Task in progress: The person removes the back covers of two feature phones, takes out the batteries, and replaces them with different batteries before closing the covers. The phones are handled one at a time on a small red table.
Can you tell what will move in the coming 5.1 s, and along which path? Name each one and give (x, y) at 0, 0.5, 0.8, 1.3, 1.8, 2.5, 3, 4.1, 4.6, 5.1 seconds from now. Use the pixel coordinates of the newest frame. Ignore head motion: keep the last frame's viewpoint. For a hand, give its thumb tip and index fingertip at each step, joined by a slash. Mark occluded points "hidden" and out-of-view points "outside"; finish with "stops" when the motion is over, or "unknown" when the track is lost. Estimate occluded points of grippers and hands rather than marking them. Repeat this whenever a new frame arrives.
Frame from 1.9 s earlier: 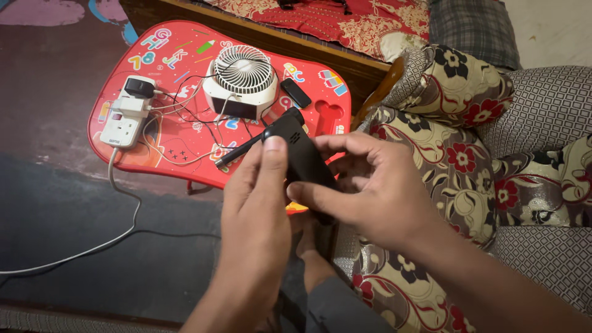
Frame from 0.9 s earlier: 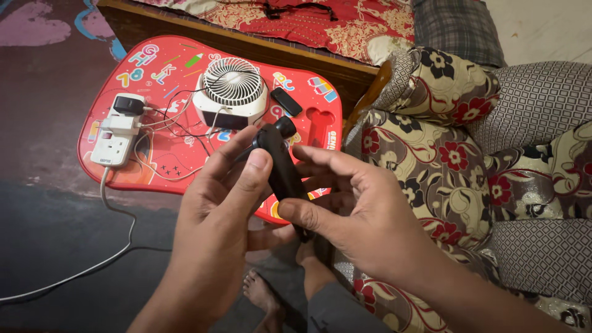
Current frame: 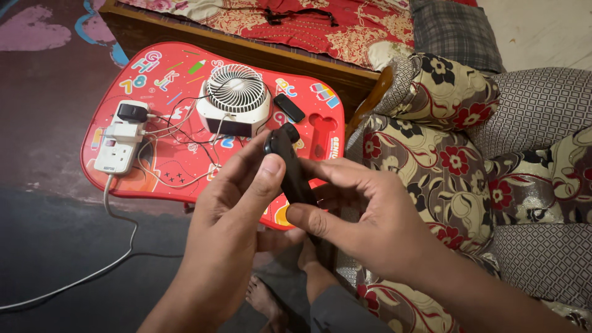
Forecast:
black feature phone: (295, 182) (298, 159) (304, 149) (290, 156) (299, 116) (369, 78) (377, 47) (367, 74) (366, 80) (368, 91)
left hand: (269, 166)/(278, 139) (260, 130)/(252, 125) (262, 130)/(257, 128) (281, 132)/(281, 142) (286, 93)/(279, 100) (379, 51)/(354, 66) (349, 36)/(349, 55) (393, 93)/(353, 55) (388, 91)/(348, 68) (385, 106)/(349, 84)
right hand: (301, 217)/(290, 169) (313, 195)/(315, 108) (325, 181)/(323, 72) (311, 187)/(299, 81) (336, 141)/(324, 90) (384, 66)/(376, 67) (390, 29)/(381, 32) (380, 68)/(363, 57) (382, 67)/(371, 64) (396, 95)/(361, 70)

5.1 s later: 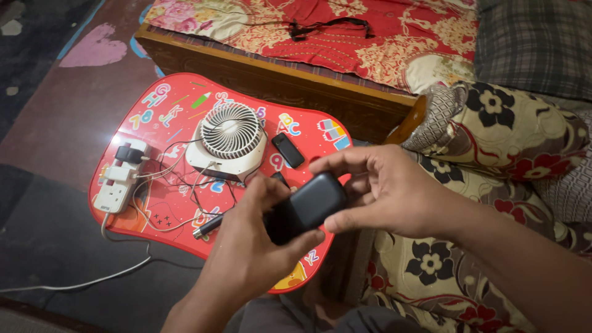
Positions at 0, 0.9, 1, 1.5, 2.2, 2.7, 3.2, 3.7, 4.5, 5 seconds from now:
black feature phone: (304, 209) (287, 196) (282, 197) (254, 136) (276, 37) (314, 113) (313, 132) (306, 113) (297, 192) (308, 254)
left hand: (323, 234)/(284, 195) (293, 214)/(281, 198) (297, 209)/(280, 203) (273, 153)/(244, 139) (293, 42)/(253, 57) (315, 109)/(247, 83) (274, 131)/(246, 81) (269, 113)/(230, 66) (273, 115)/(245, 140) (281, 188)/(265, 207)
right hand: (333, 228)/(308, 171) (289, 162)/(273, 139) (282, 170)/(265, 141) (264, 110)/(248, 72) outside (316, 74)/(305, 117) (307, 89)/(290, 131) (303, 68)/(284, 116) (280, 146)/(260, 182) (310, 228)/(275, 233)

